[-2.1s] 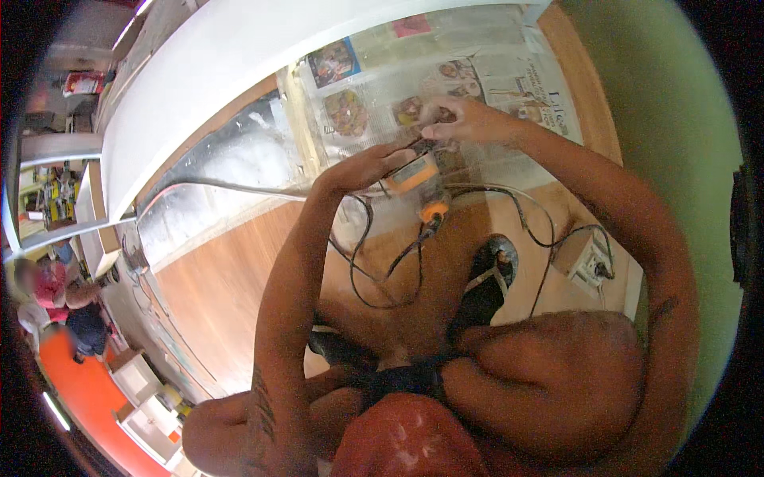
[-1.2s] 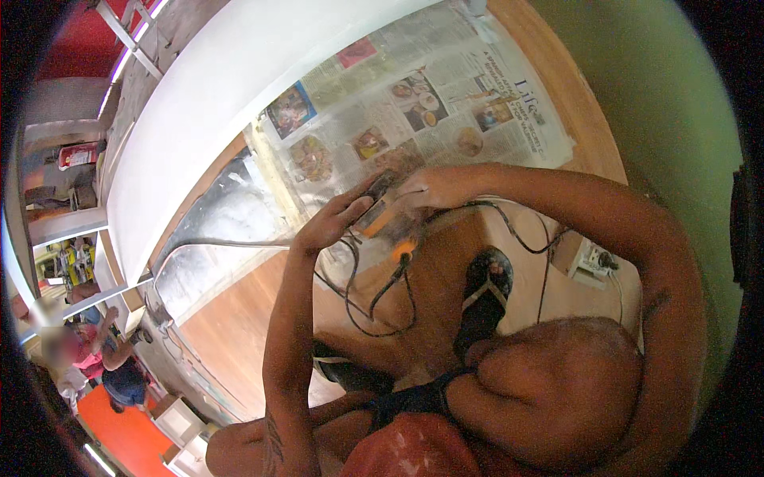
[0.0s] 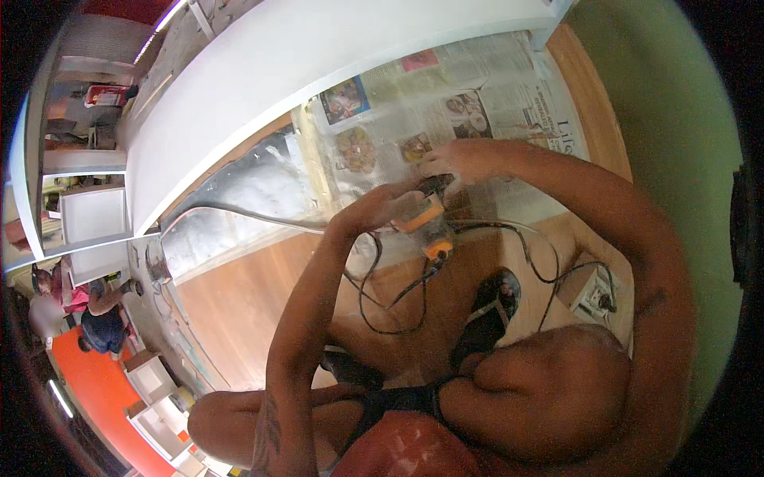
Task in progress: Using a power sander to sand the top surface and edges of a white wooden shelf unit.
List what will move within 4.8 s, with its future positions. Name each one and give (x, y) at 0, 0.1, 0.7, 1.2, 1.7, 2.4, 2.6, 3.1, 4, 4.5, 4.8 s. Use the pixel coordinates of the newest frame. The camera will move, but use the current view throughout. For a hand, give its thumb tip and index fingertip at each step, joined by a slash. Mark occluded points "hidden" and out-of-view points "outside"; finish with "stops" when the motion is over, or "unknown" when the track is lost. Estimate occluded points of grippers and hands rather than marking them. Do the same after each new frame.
orange and grey power sander: (424, 217) (425, 214) (433, 224) (44, 348) hidden hidden hidden hidden hidden hidden hidden
left hand: (418, 195)/(421, 185) (418, 198)/(420, 190) (435, 204)/(439, 172) unknown
right hand: (446, 192)/(412, 169) (445, 186)/(416, 173) (436, 209)/(431, 208) unknown

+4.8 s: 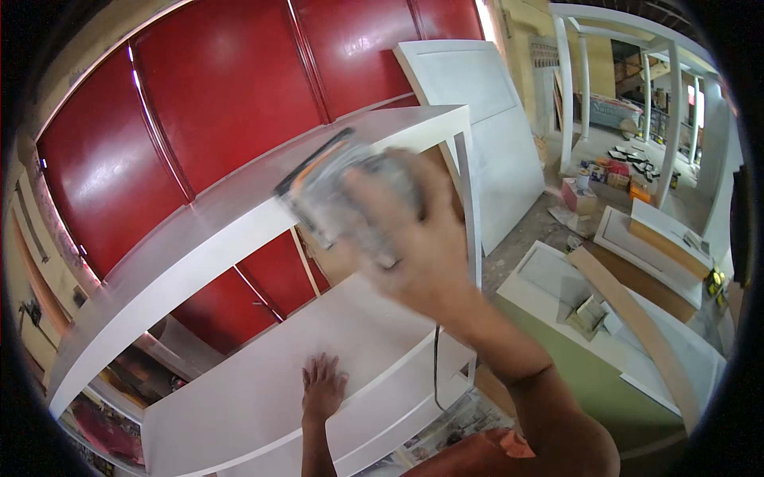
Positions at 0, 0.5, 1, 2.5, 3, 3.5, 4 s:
orange and grey power sander: (346, 197) (458, 114) (292, 237) (170, 310) (345, 195) (462, 115) (471, 119)
right hand: (358, 238)/(354, 176) (472, 120)/(502, 82) (341, 271)/(305, 221) (214, 345)/(151, 326) (364, 222)/(374, 151) (471, 121)/(505, 86) (477, 121)/(512, 91)

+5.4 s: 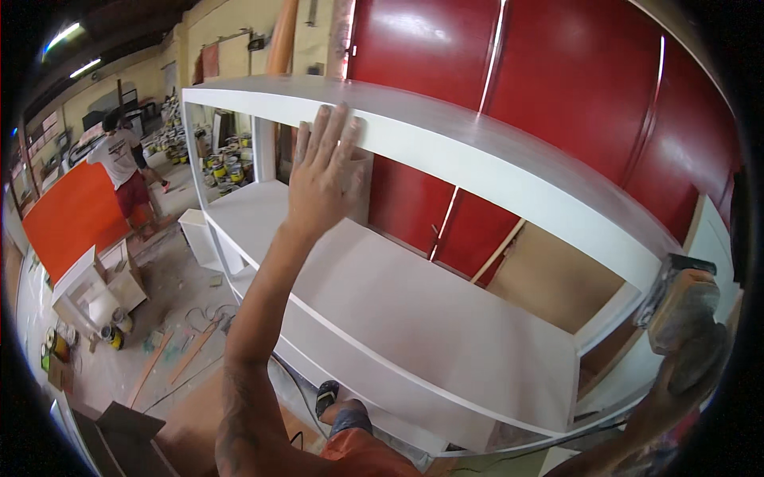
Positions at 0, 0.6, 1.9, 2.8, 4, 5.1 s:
orange and grey power sander: hidden (625, 303) (690, 335) (713, 340) hidden (625, 266)
left hand: (357, 168)/(357, 116) (488, 244)/(504, 182) (521, 252)/(546, 231) (543, 266)/(596, 241) (584, 288)/(639, 273) (554, 390)/(588, 291)

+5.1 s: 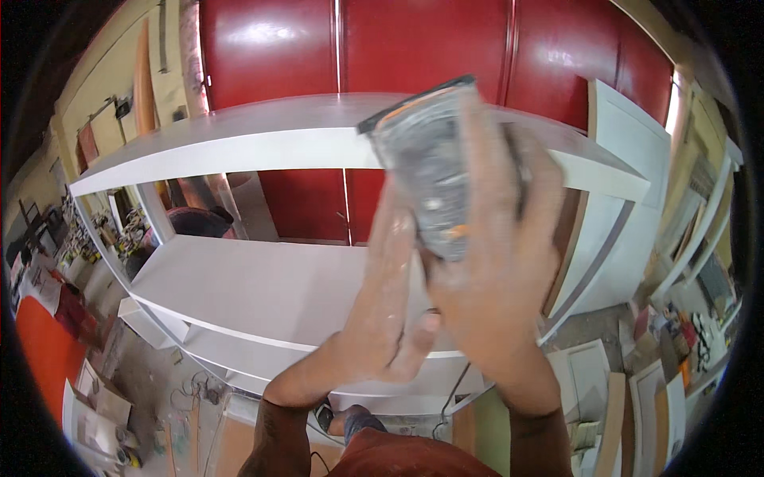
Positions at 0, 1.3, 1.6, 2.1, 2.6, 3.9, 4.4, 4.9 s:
orange and grey power sander: (430, 161) (311, 145) (178, 183) (220, 167) (189, 188) (119, 196) (162, 197) (193, 195)
left hand: (434, 307)/(403, 201) (366, 193)/(376, 138) (189, 204)/(138, 169) (253, 183)/(212, 137) (219, 210)/(174, 173) (127, 199)/(89, 182) (179, 204)/(126, 181) (225, 218)/(189, 179)
right hand: (431, 202)/(474, 105) (489, 261)/(485, 258) (514, 260)/(510, 256) (525, 278)/(535, 277) (525, 291)/(530, 291) (527, 290)/(532, 300) stops

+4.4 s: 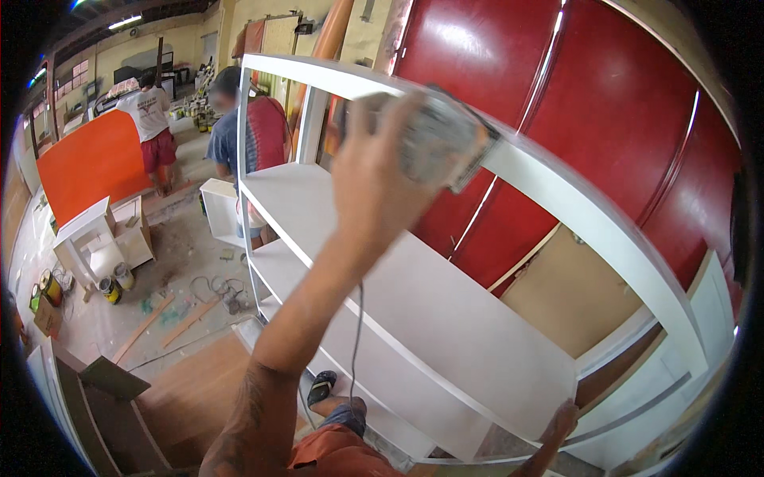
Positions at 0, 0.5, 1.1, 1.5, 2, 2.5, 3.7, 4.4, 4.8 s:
orange and grey power sander: (442, 140) (497, 169) (355, 101) (568, 184) (520, 132) (371, 80) (286, 105) (496, 226) (393, 162)
left hand: (445, 157)/(416, 95) (504, 206)/(521, 159) (359, 99)/(316, 64) (557, 221)/(594, 185) (522, 159)/(532, 96) (377, 74)/(339, 35) (267, 103)/(261, 108) (472, 235)/(445, 233) (373, 171)/(367, 169)

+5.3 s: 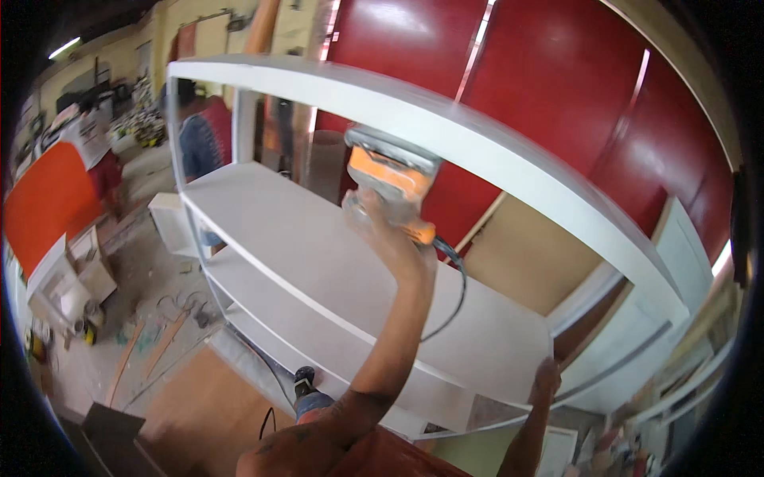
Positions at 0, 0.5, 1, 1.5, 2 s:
orange and grey power sander: (388, 179) (566, 278) (343, 162) (220, 113) (194, 91)
left hand: (364, 194)/(366, 180) (552, 292)/(511, 283) (319, 176)/(308, 181) (203, 122)/(200, 132) (203, 108)/(169, 94)
right hand: (545, 360)/(545, 362) (541, 363)/(543, 360) (544, 360)/(545, 359) (516, 359)/(533, 358) (513, 358)/(529, 356)

